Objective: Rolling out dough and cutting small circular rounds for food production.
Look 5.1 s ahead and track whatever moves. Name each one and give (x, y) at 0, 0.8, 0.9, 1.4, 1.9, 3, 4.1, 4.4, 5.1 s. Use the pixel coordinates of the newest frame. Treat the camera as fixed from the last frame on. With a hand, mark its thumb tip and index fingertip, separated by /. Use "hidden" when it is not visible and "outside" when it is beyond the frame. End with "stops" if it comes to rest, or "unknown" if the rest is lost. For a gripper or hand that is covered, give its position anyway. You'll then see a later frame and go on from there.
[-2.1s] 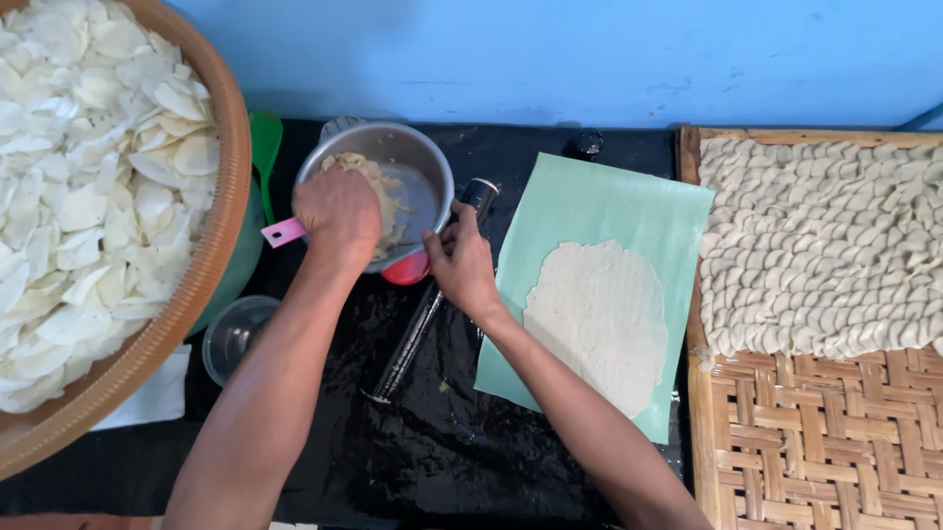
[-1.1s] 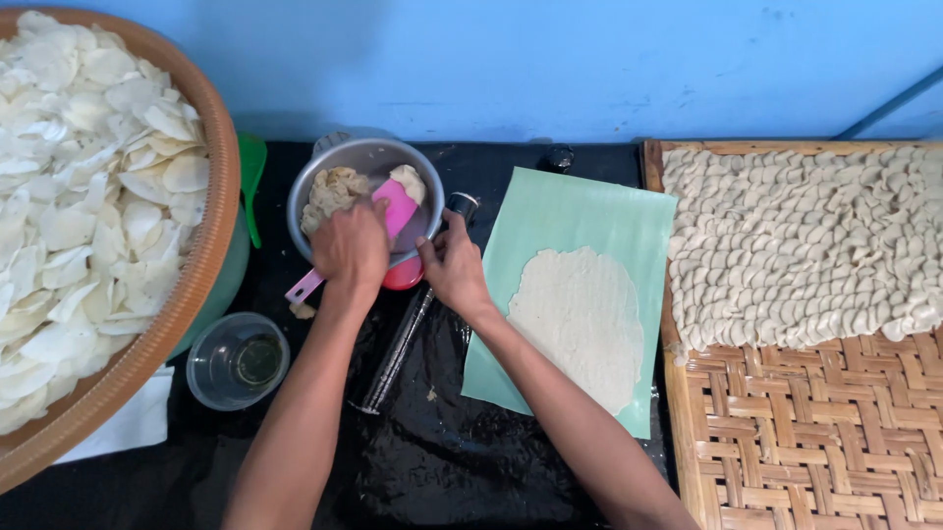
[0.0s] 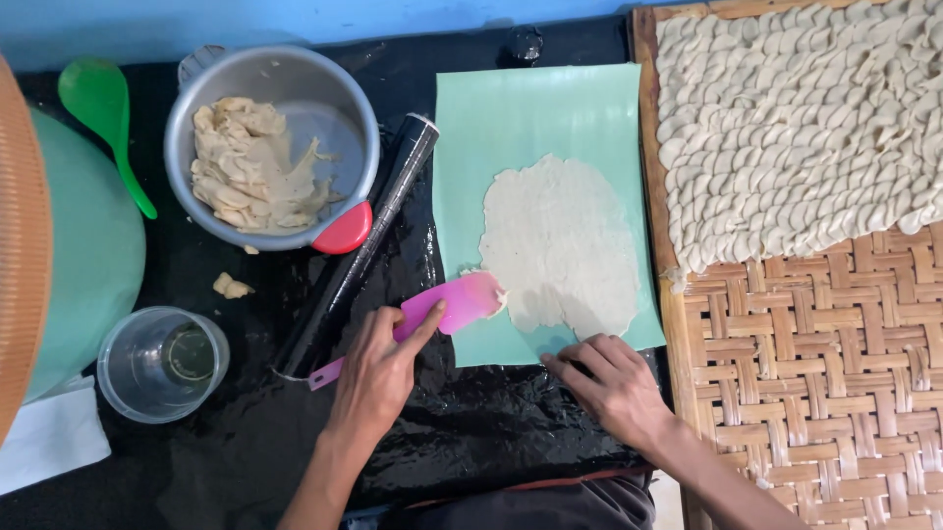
pink spatula: (413, 327) (405, 365) (402, 369) (369, 322) (268, 187) stops
black rolling pin: (361, 247) (361, 247) (361, 247) (361, 247) (354, 266) (487, 316) (490, 333) (492, 347) (503, 355)
left hand: (406, 348)/(444, 303) (413, 380)/(454, 324) (413, 384)/(451, 327) (381, 341)/(394, 291) (338, 264)/(320, 261) (466, 340)/(460, 280) (464, 365)/(456, 316) (452, 368)/(467, 318) (469, 379)/(468, 335)
right hand: (571, 382)/(545, 353) (560, 380)/(551, 361) (559, 380)/(550, 362) (561, 380)/(548, 355) (540, 382)/(522, 356) (532, 329)/(539, 274) (540, 316)/(549, 270) (539, 356)/(565, 294) (547, 371)/(554, 324)

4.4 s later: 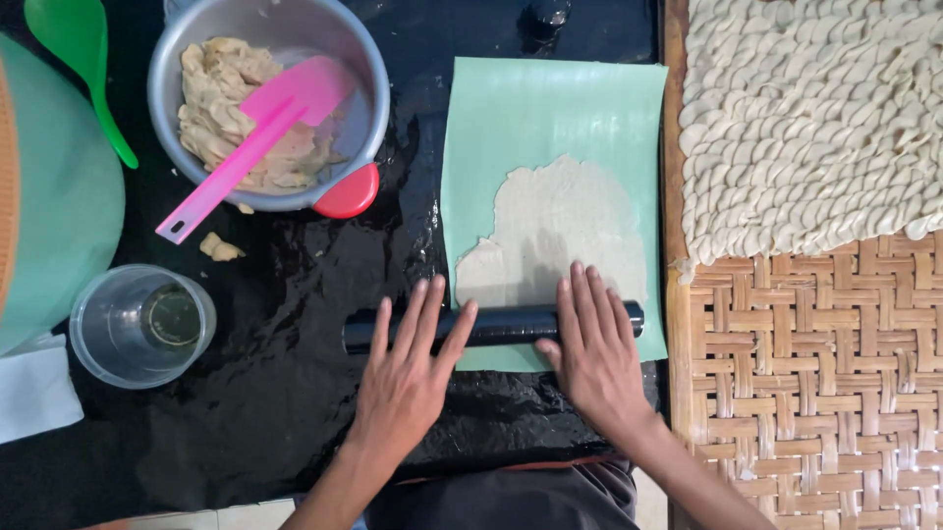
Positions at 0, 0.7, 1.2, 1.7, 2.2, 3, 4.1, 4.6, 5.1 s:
black rolling pin: (492, 327) (502, 335) (503, 293) (503, 318) (510, 281) (508, 294) (511, 265) (520, 212) (523, 184)
light green plastic mat: (554, 213) (554, 213) (554, 213) (554, 213) (554, 213) (554, 213) (554, 213) (554, 213) (551, 240)
flat sheet of dough: (563, 247) (563, 247) (563, 247) (563, 247) (563, 247) (563, 247) (563, 247) (563, 247) (543, 281)
left hand: (449, 346)/(469, 297) (466, 358)/(468, 314) (489, 269)/(456, 207) (463, 347)/(454, 307) (483, 248)/(453, 191) (477, 320)/(457, 272) (465, 293)/(458, 250) (491, 179)/(458, 121) (499, 135)/(469, 79)
right hand: (538, 337)/(569, 276) (545, 352)/(557, 307) (537, 258)/(563, 202) (537, 332)/(565, 278) (526, 236)/(542, 179) (530, 292)/(555, 238) (529, 259)/(563, 200) (527, 189)/(556, 132) (537, 106)/(562, 59)

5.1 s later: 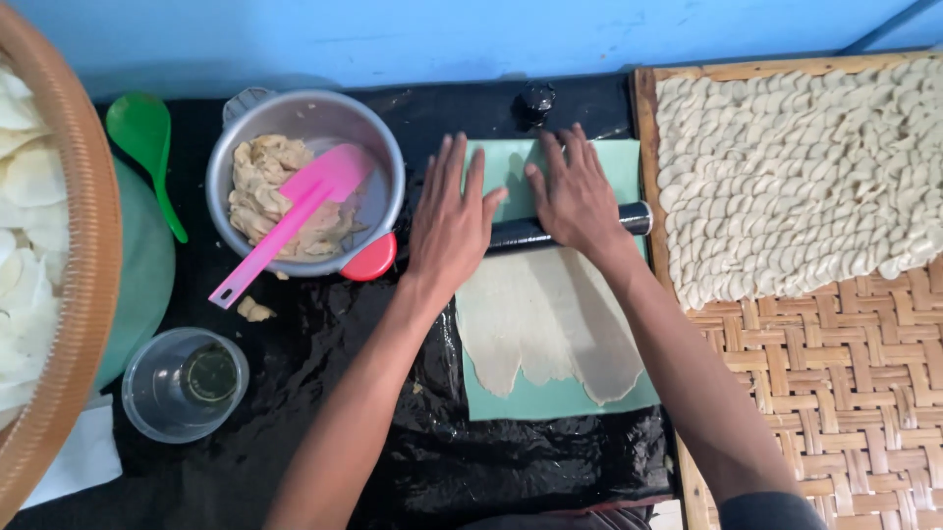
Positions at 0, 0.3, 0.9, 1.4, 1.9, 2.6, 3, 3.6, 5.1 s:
black rolling pin: (526, 233) (525, 262) (519, 316) (527, 269) (516, 303) (542, 218) (546, 211) (523, 295) (523, 287)
light green plastic mat: (553, 277) (560, 305) (560, 300) (560, 300) (560, 300) (560, 300) (560, 300) (560, 300) (558, 292)
flat sheet of dough: (547, 309) (551, 344) (567, 318) (567, 318) (567, 318) (567, 318) (567, 318) (567, 318) (560, 313)
left hand: (502, 191)/(474, 147) (492, 295)/(489, 246) (493, 345)/(487, 301) (511, 238)/(483, 184) (491, 330)/(476, 283) (509, 156)/(463, 101) (527, 238)/(516, 191) (527, 325)/(515, 283) (511, 307)/(515, 269)
right hand: (534, 166)/(552, 128) (534, 197)/(556, 160) (584, 318)/(593, 281) (571, 235)/(587, 185) (567, 320)/(587, 262) (577, 151)/(598, 110) (596, 117)/(599, 136) (587, 298)/(596, 260) (582, 169)/(588, 158)

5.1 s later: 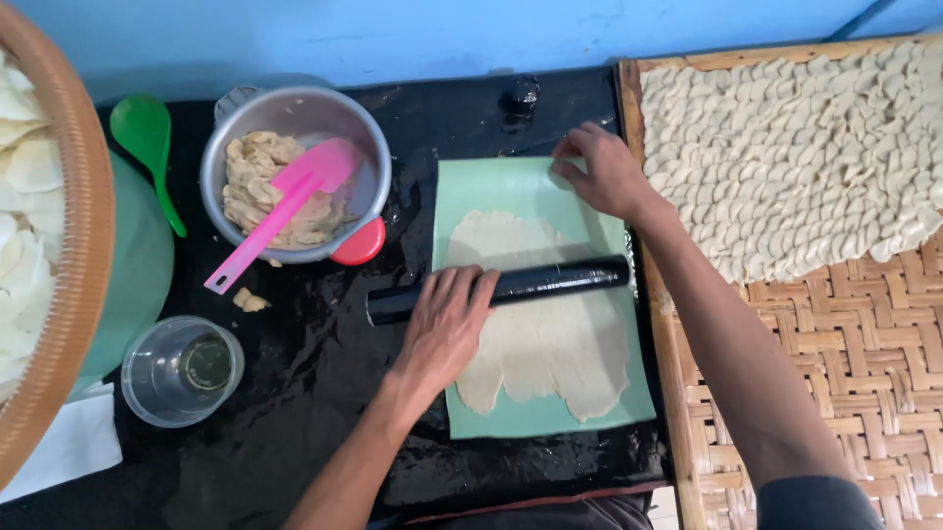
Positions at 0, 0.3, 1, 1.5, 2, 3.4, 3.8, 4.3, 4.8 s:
black rolling pin: (500, 289) (491, 249) (498, 323) (500, 308) (502, 359) (359, 302) (346, 296) stops
light green plastic mat: (538, 293) (525, 239) (514, 226) (514, 226) (514, 226) (519, 231) (537, 244) (547, 265) (544, 288)
flat sheet of dough: (538, 314) (522, 262) (508, 252) (508, 252) (508, 252) (513, 256) (533, 268) (542, 288) (535, 311)
left hand: (488, 309)/(491, 271) (479, 270)/(482, 231) (514, 334)/(493, 272) (527, 302)/(496, 245) (501, 397)/(506, 344) (375, 312)/(336, 296) (426, 293)/(410, 270) (452, 208)/(435, 189) (441, 208)/(440, 219)
right hand: (558, 170)/(564, 159) (535, 124)/(547, 85) (555, 302)/(588, 245) (587, 275)/(603, 227) (589, 388)/(607, 338) (606, 357)/(590, 357) (623, 370)/(607, 369) (636, 391)/(615, 385) (619, 365)/(607, 376)

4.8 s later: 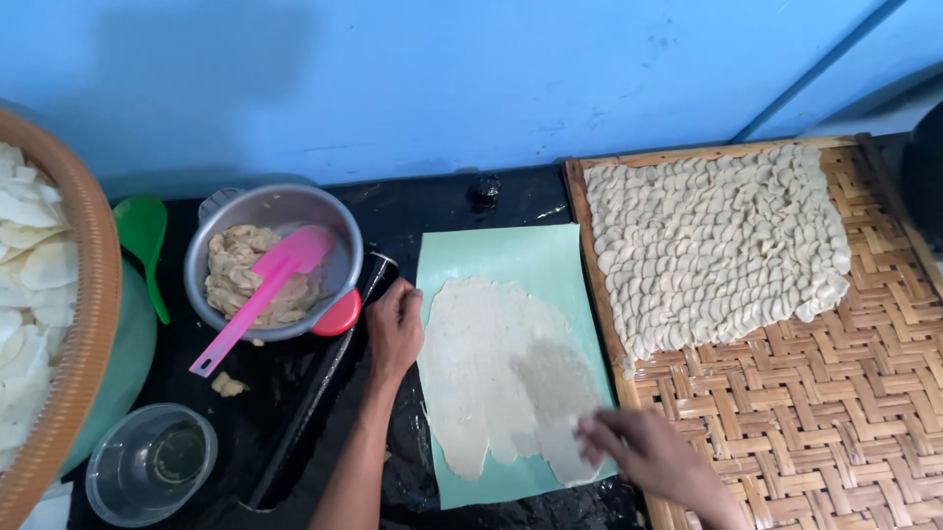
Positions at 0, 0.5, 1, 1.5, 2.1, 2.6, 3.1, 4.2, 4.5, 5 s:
small black round cutter: (486, 191) (476, 199) (465, 234) (422, 312) (429, 309) (458, 306) (456, 304) (491, 305) (495, 304) (570, 295)
left hand: (415, 290)/(414, 300) (417, 288)/(417, 271) (408, 290)/(400, 259) (403, 286)/(399, 256) (404, 286)/(404, 262) stops
right hand: (587, 426)/(579, 439) (486, 213)/(488, 167) (474, 244)/(491, 213) (430, 333)/(444, 299) (426, 325)/(451, 303) (463, 319)/(483, 287) (450, 322)/(473, 303) (484, 324)/(507, 302) (483, 327)/(508, 307) (567, 300)/(589, 287)

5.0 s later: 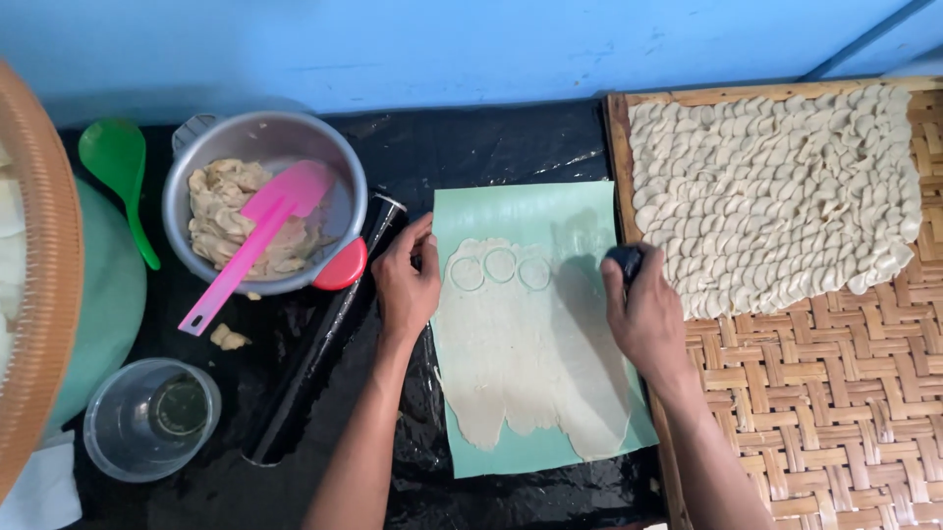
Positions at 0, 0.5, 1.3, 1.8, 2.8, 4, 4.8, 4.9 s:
small black round cutter: (623, 264) (465, 307) (459, 300) (496, 305) (540, 314) (573, 291) (563, 292) (574, 285)
right hand: (608, 263)/(632, 250) (452, 329)/(474, 290) (443, 318)/(467, 292) (482, 323)/(505, 292) (526, 328)/(552, 298) (560, 300)/(585, 272) (546, 303)/(575, 284) (557, 297)/(582, 278)

